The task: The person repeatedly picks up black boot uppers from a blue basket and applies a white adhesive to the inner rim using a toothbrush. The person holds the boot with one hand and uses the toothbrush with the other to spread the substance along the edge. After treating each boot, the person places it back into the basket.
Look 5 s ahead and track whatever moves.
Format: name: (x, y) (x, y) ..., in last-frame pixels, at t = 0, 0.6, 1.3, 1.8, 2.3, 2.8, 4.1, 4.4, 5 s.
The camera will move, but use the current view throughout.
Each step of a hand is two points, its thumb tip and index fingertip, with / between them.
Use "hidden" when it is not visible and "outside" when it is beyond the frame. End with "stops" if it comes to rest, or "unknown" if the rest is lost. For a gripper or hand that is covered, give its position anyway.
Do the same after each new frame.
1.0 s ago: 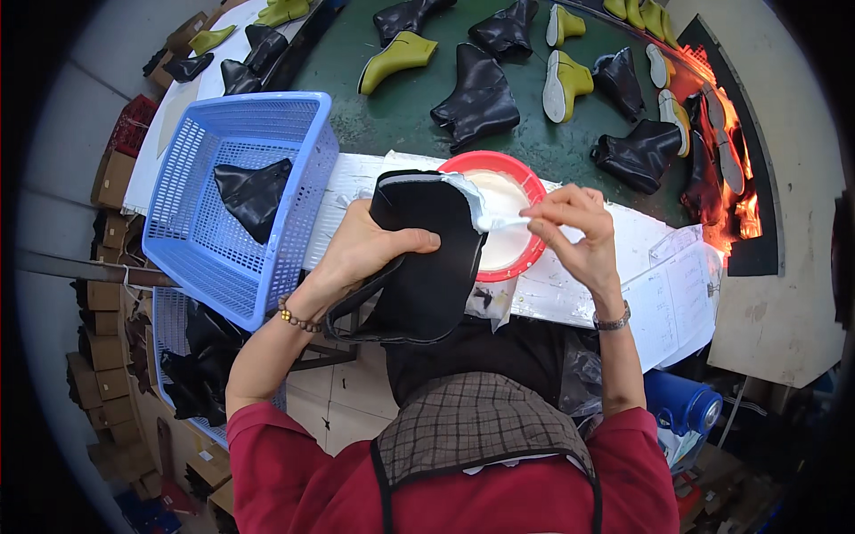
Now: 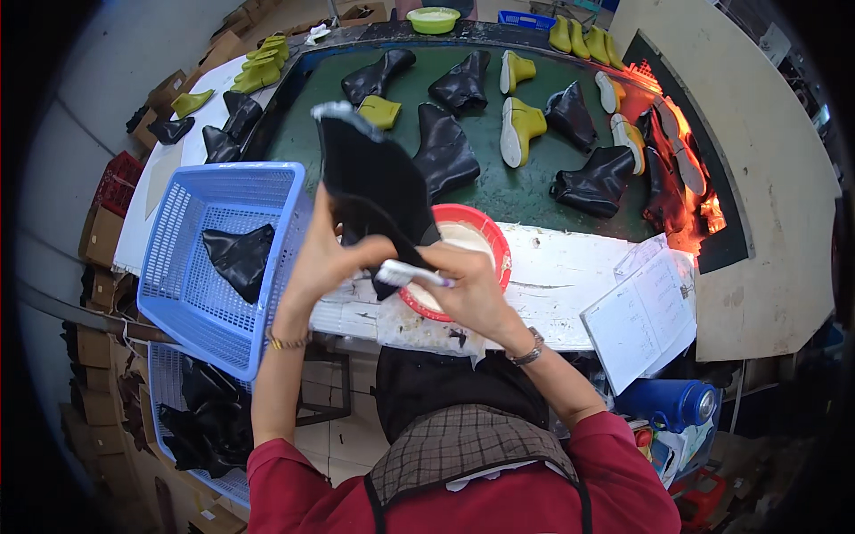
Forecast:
black boot upper: (377, 190) (386, 238) (413, 244) (399, 213) (372, 256) (354, 294) (342, 236) (299, 108) (317, 167)
white and purple toothbrush: (419, 275) (488, 258) (501, 250) (475, 286) (485, 261) (490, 245) (526, 174) (544, 211) (548, 209)
left hand: (394, 250)/(357, 179) (370, 298)/(348, 235) (399, 314)/(371, 245) (396, 269)/(358, 205) (335, 320)/(326, 262) (306, 361)/(313, 338) (335, 296)/(343, 261) (292, 140)/(306, 94) (214, 169)/(216, 204)
right hand: (418, 280)/(405, 257) (492, 260)/(496, 247) (515, 259)/(512, 247) (490, 289)/(489, 273) (497, 255)/(501, 254) (496, 247)/(497, 235) (519, 189)/(511, 188) (546, 224)/(539, 226) (547, 224)/(541, 223)

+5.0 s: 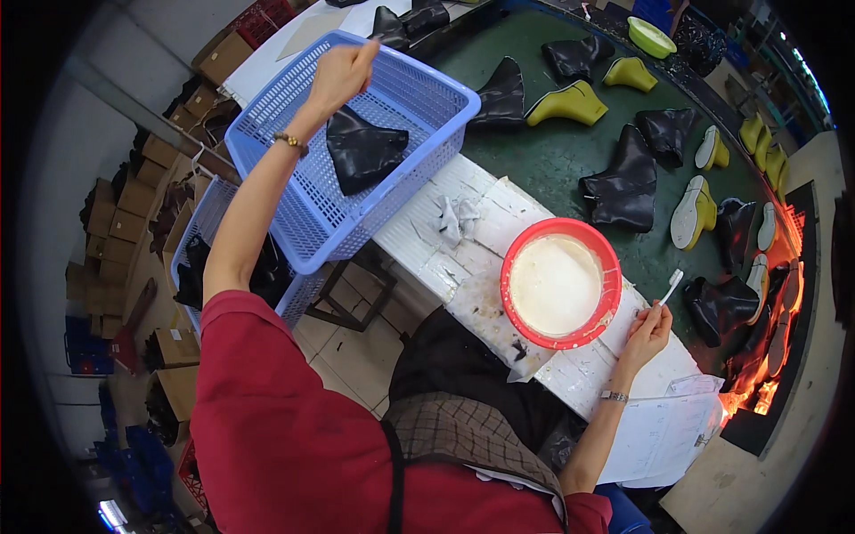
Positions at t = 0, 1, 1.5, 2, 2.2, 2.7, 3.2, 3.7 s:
black boot upper: (362, 148) (476, 361) (449, 323) (478, 314) (487, 294) (514, 237) (520, 231) (500, 224)
white and purple toothbrush: (667, 294) (598, 276) (593, 294) (601, 305) (597, 300) (604, 272) (620, 257) (598, 291)
left hand: (382, 48)/(365, 82) (418, 432)/(482, 289) (473, 327)/(481, 297) (499, 315)/(508, 297) (508, 291)/(521, 268) (540, 235)/(518, 148) (511, 305)/(502, 233) (474, 284)/(490, 222)
right hand: (657, 306)/(653, 301) (542, 307)/(540, 291) (595, 301)/(601, 296) (605, 314)/(611, 306) (601, 309)/(607, 302) (552, 265)/(548, 291) (567, 244)/(559, 260) (606, 301)/(609, 300)

